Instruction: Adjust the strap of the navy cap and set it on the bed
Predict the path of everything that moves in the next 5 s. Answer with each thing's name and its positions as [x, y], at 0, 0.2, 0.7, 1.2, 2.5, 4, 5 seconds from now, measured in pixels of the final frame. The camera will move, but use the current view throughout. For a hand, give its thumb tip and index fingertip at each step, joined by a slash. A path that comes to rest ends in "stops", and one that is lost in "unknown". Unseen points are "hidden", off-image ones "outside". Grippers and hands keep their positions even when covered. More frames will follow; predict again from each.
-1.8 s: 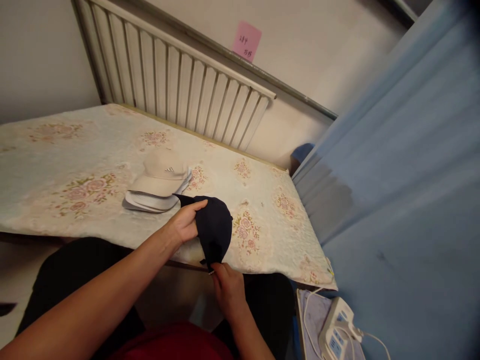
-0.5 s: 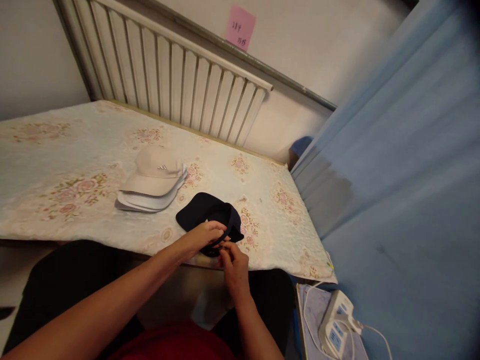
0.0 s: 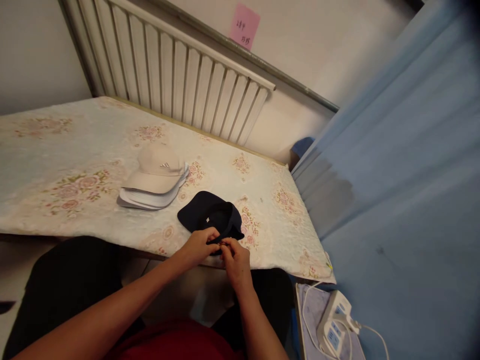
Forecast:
navy baseball cap: [212, 216] [211, 217] [209, 218] [211, 219] [225, 208] [213, 216] [212, 216]
left hand: [219, 246]/[219, 243] [216, 245]/[217, 244] [210, 248]/[213, 245] [207, 243]/[209, 246] [213, 195]/[215, 196] [206, 236]/[206, 236] [206, 240]/[207, 239]
right hand: [226, 245]/[220, 243] [233, 238]/[227, 232] [230, 235]/[223, 233] [246, 228]/[246, 224] [274, 189]/[268, 190] [217, 235]/[213, 240] [214, 237]/[211, 243]

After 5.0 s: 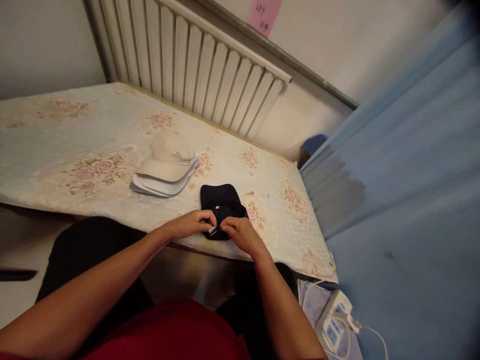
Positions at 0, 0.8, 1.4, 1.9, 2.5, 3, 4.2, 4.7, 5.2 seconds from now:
left hand: [215, 229]/[215, 228] [216, 231]/[216, 229] [215, 232]/[214, 231] [216, 227]/[214, 229] [214, 228]/[214, 229] [216, 227]/[215, 227] [206, 227]/[213, 221] [213, 229]/[211, 234] [213, 234]/[210, 237]

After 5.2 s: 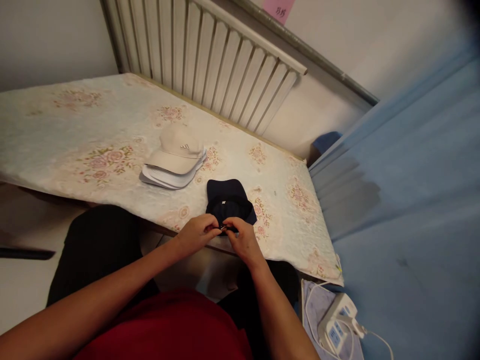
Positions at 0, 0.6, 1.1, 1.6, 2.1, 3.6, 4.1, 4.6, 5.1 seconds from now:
left hand: [220, 228]/[216, 231] [215, 229]/[212, 234] [211, 224]/[210, 228] [212, 222]/[208, 223] [212, 224]/[208, 224] [212, 226]/[217, 227] [218, 229]/[221, 228] [216, 230]/[220, 229] [217, 219]/[221, 220]
right hand: [229, 230]/[221, 223] [220, 232]/[214, 226] [226, 230]/[221, 227] [230, 229]/[225, 225] [228, 232]/[225, 220] [227, 229]/[220, 226] [228, 229]/[222, 230] [232, 232]/[228, 236] [227, 228]/[227, 228]

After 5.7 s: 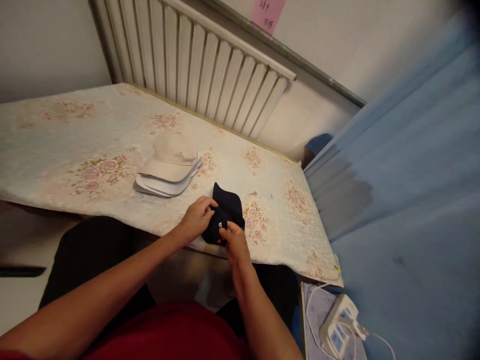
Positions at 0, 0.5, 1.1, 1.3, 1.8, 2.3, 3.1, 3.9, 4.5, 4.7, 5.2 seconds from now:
navy baseball cap: [225, 212] [241, 182] [229, 202] [225, 202] [223, 201] [222, 203] [222, 205] stops
left hand: [210, 213]/[216, 210] [201, 216]/[203, 217] [205, 220]/[207, 219] [208, 219]/[209, 217] [214, 219]/[212, 219] [215, 223]/[211, 225] [213, 226]/[207, 227] [214, 230]/[208, 233] stops
right hand: [219, 230]/[218, 227] [266, 164]/[268, 161] [225, 214]/[228, 209] [217, 217]/[221, 211] [208, 220]/[209, 212] [222, 213]/[220, 209] [217, 221]/[220, 214] [217, 225]/[220, 220] [213, 228]/[219, 222] stops

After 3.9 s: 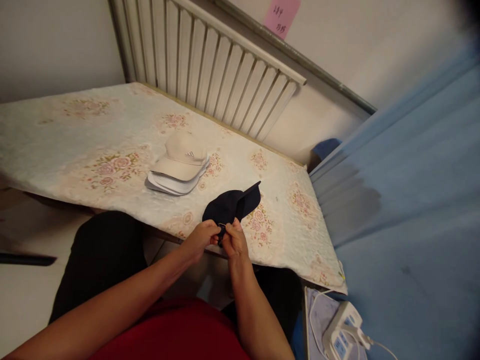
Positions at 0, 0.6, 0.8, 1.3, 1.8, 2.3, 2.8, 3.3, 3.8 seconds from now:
left hand: [223, 229]/[217, 232] [221, 230]/[215, 233] [221, 228]/[215, 232] [221, 230]/[216, 231] [221, 229]/[215, 235] [219, 230]/[214, 232] [218, 228]/[216, 230] [207, 223]/[205, 227] [215, 222]/[213, 229]
right hand: [226, 224]/[229, 219] [222, 227]/[227, 222] [223, 227]/[228, 222] [222, 228]/[229, 224] [226, 229]/[228, 225] [221, 228]/[224, 224] [219, 228]/[218, 229] [224, 226]/[224, 227] [247, 199]/[248, 197]

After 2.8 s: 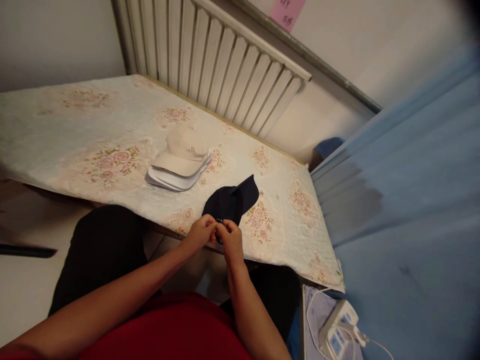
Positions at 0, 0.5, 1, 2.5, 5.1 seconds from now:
navy baseball cap: [229, 203] [228, 206] [233, 203] [220, 189] [209, 225]
left hand: [219, 224]/[216, 227] [207, 219]/[205, 223] [216, 218]/[213, 226] unknown
right hand: [219, 224]/[218, 226] [224, 223]/[224, 224] [249, 196]/[249, 194] [232, 200]/[239, 189] unknown

